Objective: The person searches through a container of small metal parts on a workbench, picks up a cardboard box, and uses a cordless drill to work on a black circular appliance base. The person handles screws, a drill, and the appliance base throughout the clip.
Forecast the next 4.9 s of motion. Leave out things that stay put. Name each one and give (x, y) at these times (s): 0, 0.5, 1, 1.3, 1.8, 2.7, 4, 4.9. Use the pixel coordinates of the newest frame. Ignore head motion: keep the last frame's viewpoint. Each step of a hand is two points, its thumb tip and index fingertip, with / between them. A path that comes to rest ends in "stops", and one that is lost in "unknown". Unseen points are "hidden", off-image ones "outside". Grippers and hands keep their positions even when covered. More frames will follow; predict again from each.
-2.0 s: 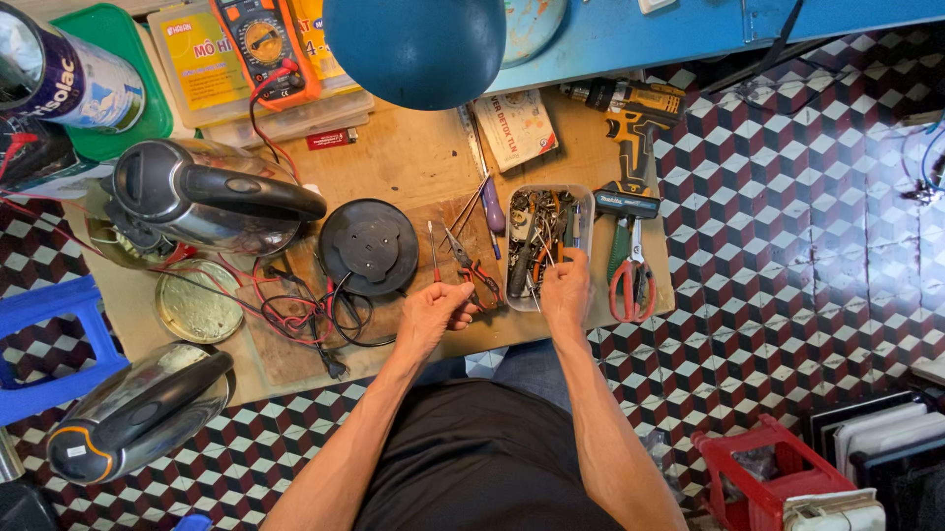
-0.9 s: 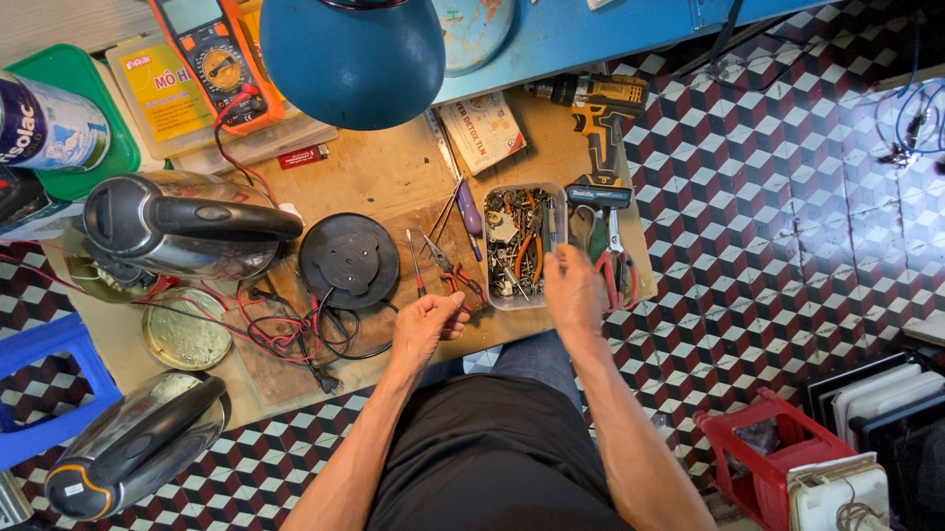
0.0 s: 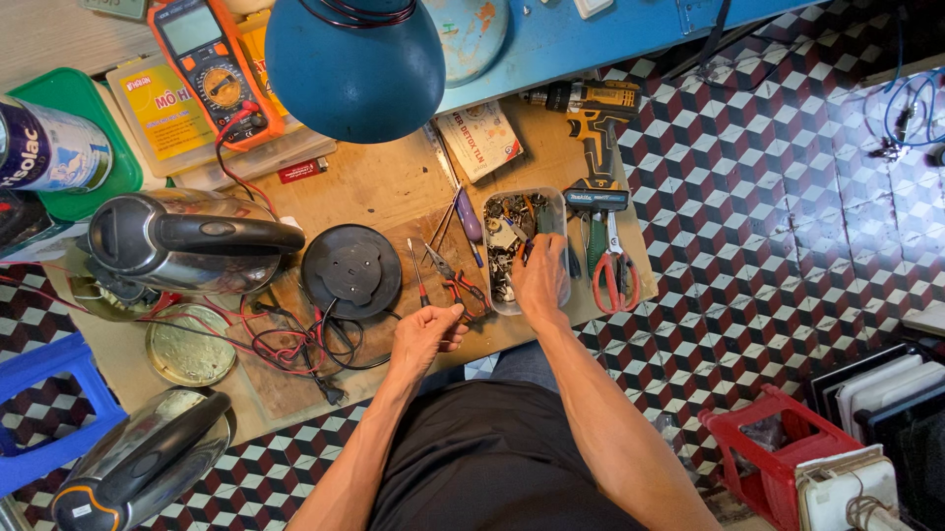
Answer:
orange-handled cutters: (524, 251) (512, 269) (541, 259) (577, 257) (578, 242) stops
orange-handled pliers: hidden (523, 222) (523, 222) (523, 222) (523, 222) (523, 222) (531, 248) (590, 230)
blue pen: hidden hidden (563, 225) (593, 237) (579, 257) stops
left hand: (456, 307)/(457, 322) (459, 314)/(460, 329) (463, 315)/(463, 328) (466, 315)/(465, 329) (466, 316)/(468, 329) (454, 322)/(458, 334) (473, 313)/(476, 313) (463, 307)/(462, 318)
right hand: (517, 257)/(536, 244) (519, 255)/(534, 234) (553, 251)/(561, 246) (586, 244)/(595, 238) (561, 288)/(560, 284) (529, 265)/(535, 263) (518, 279)/(533, 282) (505, 236)/(505, 206)

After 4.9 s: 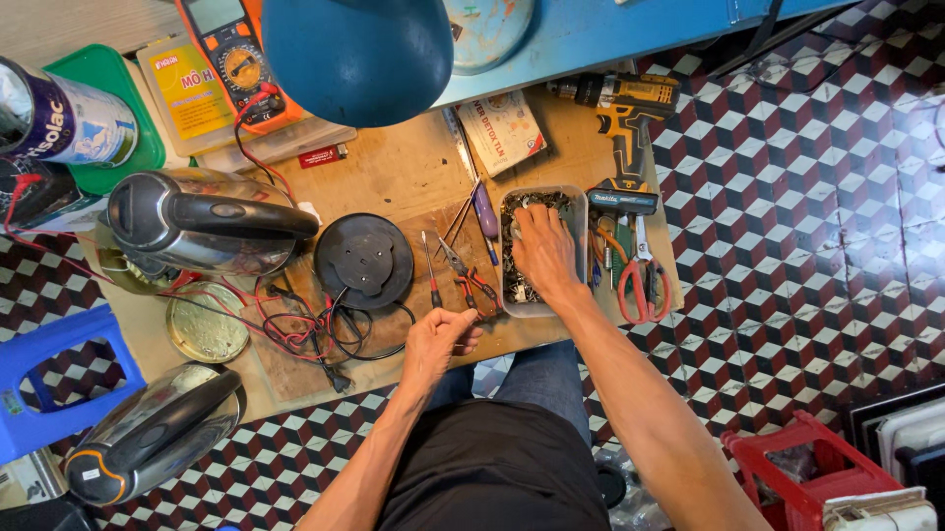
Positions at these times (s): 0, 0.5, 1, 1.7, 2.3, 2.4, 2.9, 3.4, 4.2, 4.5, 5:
small round metal motor: (520, 226) (577, 142) (579, 160) stops
metal tweezers: (458, 217) (458, 217) (458, 217) (458, 217) (458, 217) (458, 217) (458, 217) (459, 205) (469, 232) stops
left hand: (468, 313)/(466, 324) (466, 305)/(468, 315) (470, 306)/(476, 309) (475, 317)/(479, 321) (472, 317)/(476, 321) (470, 316)/(476, 319) (462, 252)/(463, 261) (466, 225)/(465, 239) (500, 289)/(509, 285) (492, 337)/(499, 336) (499, 375)/(503, 367)
right hand: (516, 242)/(517, 211) (576, 135)/(584, 125) (550, 203)/(549, 196) (527, 284)/(531, 291) (504, 232)/(499, 232) (507, 237)/(502, 240) (508, 213)/(507, 223) (522, 223)/(519, 233) (535, 257)/(521, 261) (519, 277)/(515, 292) (503, 272)/(505, 287)

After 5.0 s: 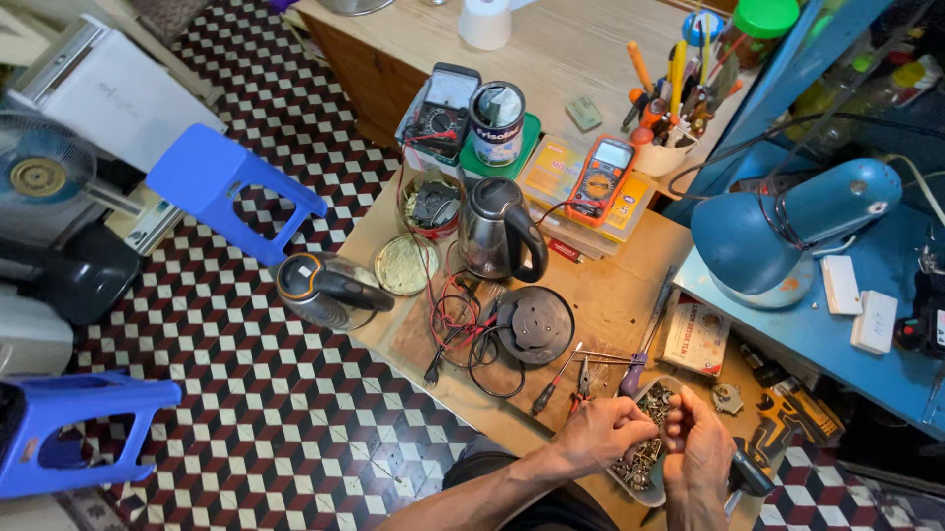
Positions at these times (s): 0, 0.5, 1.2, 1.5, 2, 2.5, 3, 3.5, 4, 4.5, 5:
white and red Liver Detox cardboard box: (695, 338) (695, 338) (695, 338) (695, 338) (695, 338) (695, 338) (695, 338) (695, 338) (743, 360) (734, 347) (669, 285)
left hand: (653, 428)/(645, 431) (652, 461)/(645, 468) (463, 218)/(465, 221) (472, 188)/(452, 180) (601, 410)/(598, 399) (625, 442)/(617, 427) (619, 443)/(611, 431) (643, 411)/(638, 404) (778, 387)/(741, 332) (770, 365)/(734, 308) (699, 301)/(680, 247)
right hand: (690, 388)/(679, 398) (680, 408)/(669, 415) (669, 475)/(654, 480) (661, 510)/(647, 507) (672, 434)/(676, 426) (684, 440)/(682, 444) (662, 475)/(667, 466) (663, 468)/(664, 467) (736, 446)/(736, 448) (762, 458)/(761, 458) (705, 381)/(705, 383)

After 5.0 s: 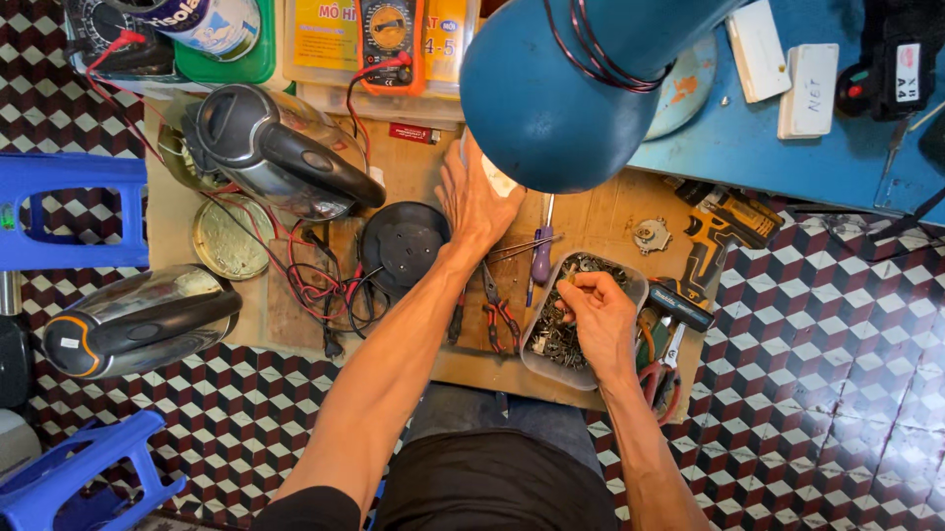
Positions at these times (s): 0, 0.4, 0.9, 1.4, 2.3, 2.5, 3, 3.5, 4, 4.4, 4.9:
white and red Liver Detox cardboard box: (492, 165) (476, 161) (477, 157) (478, 186) (399, 264) (399, 270) (531, 294) (597, 333) (635, 366) (618, 368) (703, 374)
metal tweezers: (524, 246) (524, 246) (524, 246) (510, 247) (484, 249) (489, 240) (510, 195) stops
left hand: (525, 184)/(469, 124) (521, 181)/(469, 124) (517, 182)/(463, 126) (500, 207)/(444, 161) (418, 296)/(352, 260) (416, 302)/(348, 269) (528, 366)/(456, 310) (531, 318)/(597, 314) (565, 402)/(597, 304) (544, 413)/(582, 309) (503, 353)/(530, 294)
right hand: (563, 290)/(566, 286) (547, 272)/(551, 271) (546, 261)/(551, 262) (547, 231)/(550, 231) (497, 235)/(505, 236) (489, 239)/(496, 231) (535, 279)/(537, 255) (547, 369)/(655, 296) (614, 408)/(674, 306) (601, 403)/(673, 311) (687, 429)/(753, 316)

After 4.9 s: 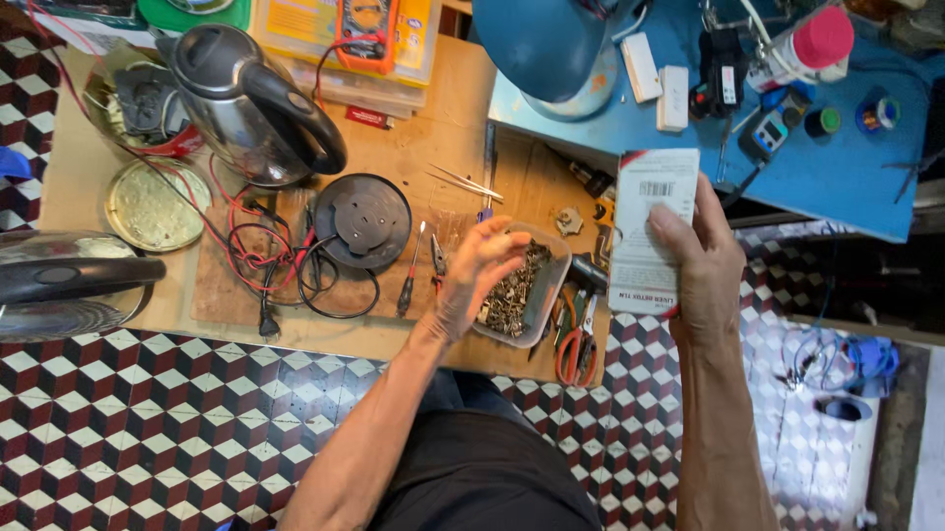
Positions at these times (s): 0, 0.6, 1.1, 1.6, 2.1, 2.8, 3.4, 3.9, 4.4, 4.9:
white and red Liver Detox cardboard box: (653, 232) (582, 278) (604, 301) (573, 314) (554, 291) (536, 275) (554, 277) (549, 189) (549, 201) (549, 201)
white two-compartment parts tray: hidden hidden hidden hidden hidden hidden (492, 237) (384, 218) (318, 224) (294, 240)
left hand: (505, 241)/(514, 219) (553, 302)/(566, 239) (552, 335)/(570, 243) (506, 325)/(545, 247) (492, 283)/(528, 220) (490, 248)/(522, 214) (473, 232)/(505, 205) (334, 190)/(383, 203) (260, 213)/(317, 215) (230, 239)/(301, 246)
right hand: (656, 225)/(680, 174) (591, 272)/(620, 209) (612, 312)/(654, 234) (554, 306)/(612, 244) (540, 263)/(602, 216) (525, 222)/(580, 191) (547, 211)/(615, 183) (514, 178)/(537, 118) (426, 188)/(437, 188) (390, 151)/(388, 143)

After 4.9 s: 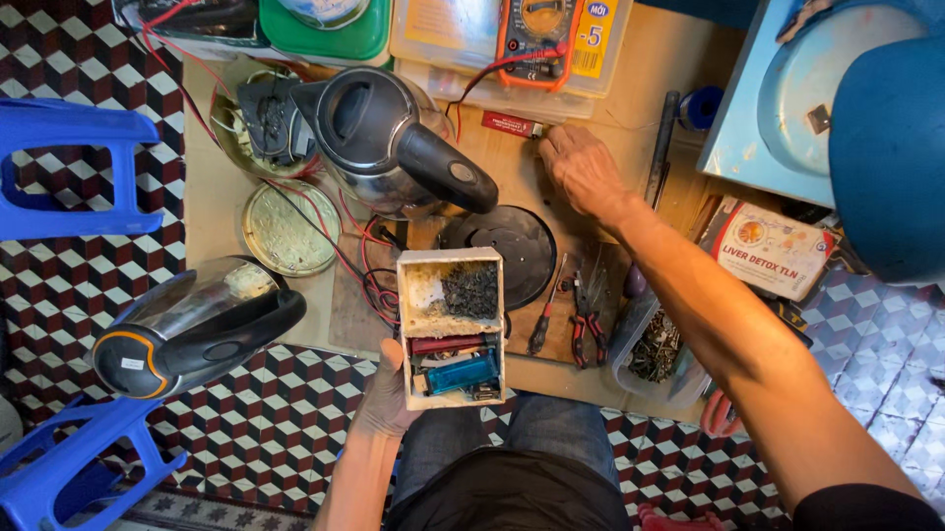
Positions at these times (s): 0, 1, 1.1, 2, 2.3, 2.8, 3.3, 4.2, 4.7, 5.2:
white two-compartment parts tray: (452, 327) (566, 341) (562, 345) (593, 351) (655, 280) (721, 222) (687, 163) (759, 247) stops
left hand: (387, 346)/(452, 318) (502, 282)/(520, 274) (502, 279)/(520, 273) (514, 281)/(532, 271) (540, 237)/(548, 230) (582, 219)/(599, 221) (617, 174)/(639, 166) (641, 364)/(625, 332) (655, 372)/(637, 354) (646, 362)/(631, 349)
right hand: (552, 164)/(551, 154) (577, 312)/(582, 296) (561, 325)/(562, 308) (574, 308)/(579, 293) (633, 319)/(647, 303) (698, 340)/(717, 313) (679, 374)/(692, 353) (662, 358)/(662, 358) (679, 339)/(678, 321) (668, 336)/(665, 328)

